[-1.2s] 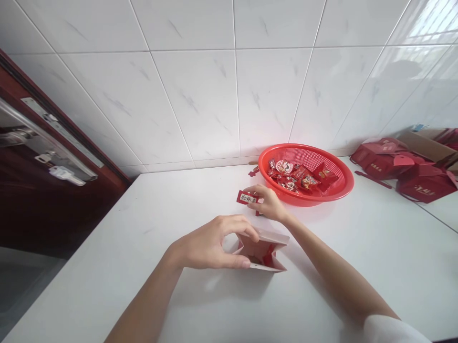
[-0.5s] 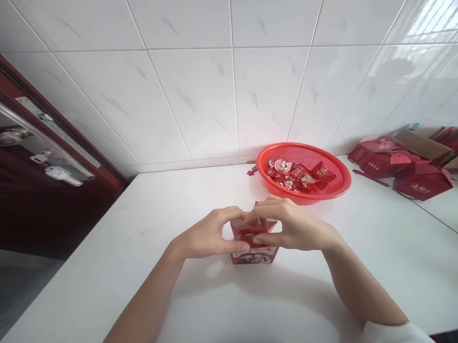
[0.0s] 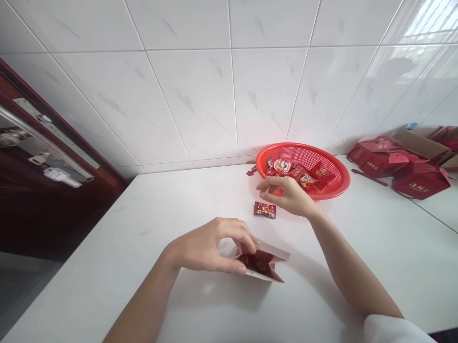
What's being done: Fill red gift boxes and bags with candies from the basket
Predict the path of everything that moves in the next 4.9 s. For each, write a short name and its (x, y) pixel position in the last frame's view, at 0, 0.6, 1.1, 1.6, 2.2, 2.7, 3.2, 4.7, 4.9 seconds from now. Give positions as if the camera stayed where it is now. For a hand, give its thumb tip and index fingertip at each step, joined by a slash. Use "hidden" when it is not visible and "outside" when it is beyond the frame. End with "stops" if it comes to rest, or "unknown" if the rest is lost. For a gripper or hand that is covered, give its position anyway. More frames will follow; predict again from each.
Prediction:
dark red candy packet with gold characters: (265, 210) (261, 208) (261, 200) (255, 215) (258, 223) (248, 202) (249, 209) (264, 254) (280, 283)
left hand: (249, 273)/(255, 259) (251, 272)/(256, 256) (250, 260)/(255, 243) (251, 225)/(250, 227) (245, 212)/(245, 232) (230, 197)/(229, 219) (242, 206)/(239, 218) (257, 223)/(246, 244) (265, 237)/(249, 259)
right hand: (261, 196)/(258, 195) (263, 209)/(258, 208) (254, 194)/(253, 189) (246, 217)/(246, 205) (247, 223)/(242, 211) (247, 221)/(240, 201) (250, 226)/(240, 199) (276, 245)/(262, 204) (284, 260)/(269, 217)

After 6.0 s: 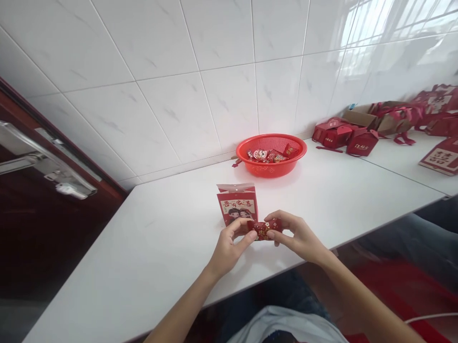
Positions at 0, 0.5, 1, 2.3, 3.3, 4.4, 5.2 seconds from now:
dark red candy packet with gold characters: (264, 230) (260, 231) (261, 234) (260, 238) stops
left hand: (257, 231)/(258, 226) (258, 232)/(258, 228) (257, 228)/(262, 230) (261, 234)/(262, 234) (261, 234)/(264, 236) (261, 235)/(264, 238) (259, 236)/(263, 240)
right hand: (266, 232)/(264, 225) (261, 231)/(259, 228) (264, 231)/(264, 232) (263, 229)/(256, 230) (264, 229)/(259, 234) stops

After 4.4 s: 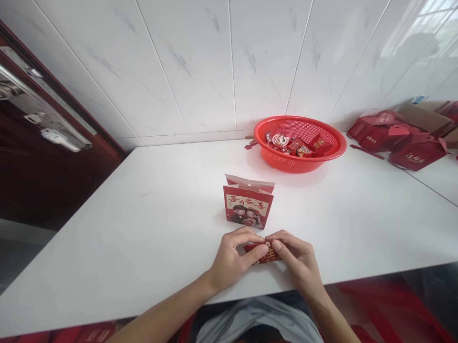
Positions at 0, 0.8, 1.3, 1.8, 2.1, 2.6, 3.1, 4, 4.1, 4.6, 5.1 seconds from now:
dark red candy packet with gold characters: (265, 252) (265, 253) (269, 248) (270, 246) (270, 248) (271, 248) (271, 244) (269, 237) stops
left hand: (268, 245)/(269, 247) (265, 247)/(268, 251) (263, 236)/(267, 238) (262, 232)/(266, 240) (262, 233)/(265, 243) (265, 237)/(266, 241) (272, 250)/(276, 243) (268, 240)/(272, 246) (268, 240)/(271, 247) (267, 240)/(271, 249) (263, 238)/(261, 255)
right hand: (272, 241)/(264, 243) (273, 244)/(264, 245) (277, 237)/(267, 235) (279, 236)/(268, 234) (279, 237)/(268, 236) (279, 235)/(269, 234) (282, 233)/(271, 232) (279, 235)/(271, 233) (279, 236)/(271, 234) stops

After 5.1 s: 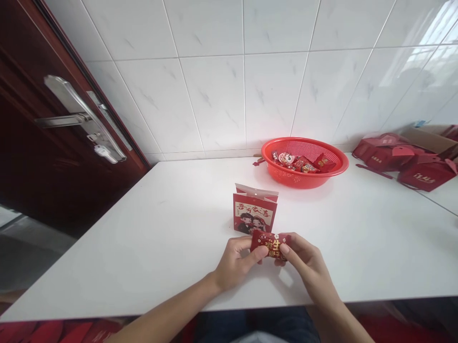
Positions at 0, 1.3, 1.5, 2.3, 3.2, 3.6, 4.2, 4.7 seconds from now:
dark red candy packet with gold characters: (270, 245) (270, 222) (269, 221) (265, 226) (264, 226) (262, 225) (266, 226) (280, 202)
left hand: (267, 245)/(266, 264) (262, 220)/(240, 248) (260, 218)/(242, 248) (257, 215)/(249, 241) (256, 214)/(251, 240) (256, 213)/(254, 238) (257, 220)/(257, 242) (242, 199)/(246, 206)
right hand: (281, 244)/(273, 246) (282, 224)/(288, 245) (280, 224)/(287, 245) (275, 228)/(275, 248) (274, 231)/(273, 247) (273, 230)/(273, 245) (278, 221)/(270, 225) (291, 196)/(289, 198)

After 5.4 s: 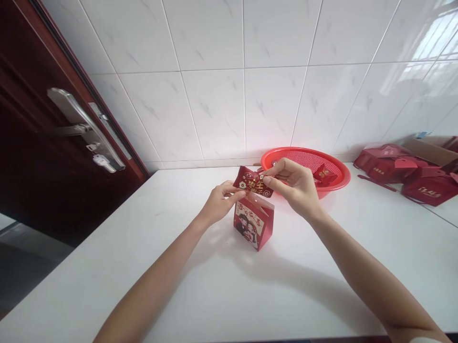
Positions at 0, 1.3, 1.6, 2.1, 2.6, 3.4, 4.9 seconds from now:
red gift bag with wedding couple picture: (253, 221) (254, 217) (257, 218) (256, 221) (253, 218) (253, 211) (247, 220)
dark red candy packet with gold characters: (254, 182) (257, 193) (257, 198) (257, 217) (254, 219) hidden hidden
left hand: (247, 191)/(250, 195) (243, 202)/(255, 189) (245, 215)/(259, 192) (246, 235)/(262, 197) (246, 228)/(254, 193) (241, 194)/(242, 177) (241, 196)/(237, 195)
right hand: (262, 176)/(271, 181) (270, 190)/(274, 195) (273, 193)/(276, 201) (281, 209)/(277, 221) (266, 208)/(260, 218) (263, 197)/(265, 191) (257, 195)/(251, 195)

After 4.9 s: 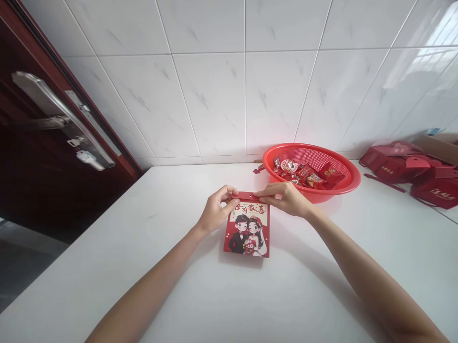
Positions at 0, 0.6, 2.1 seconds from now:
red gift bag with wedding couple picture: (248, 226) (250, 224) (251, 214)
left hand: (241, 199)/(237, 198) (243, 196)/(241, 199) (228, 191)/(230, 196)
right hand: (259, 198)/(252, 197) (259, 198)/(254, 189) (262, 194)/(266, 201)

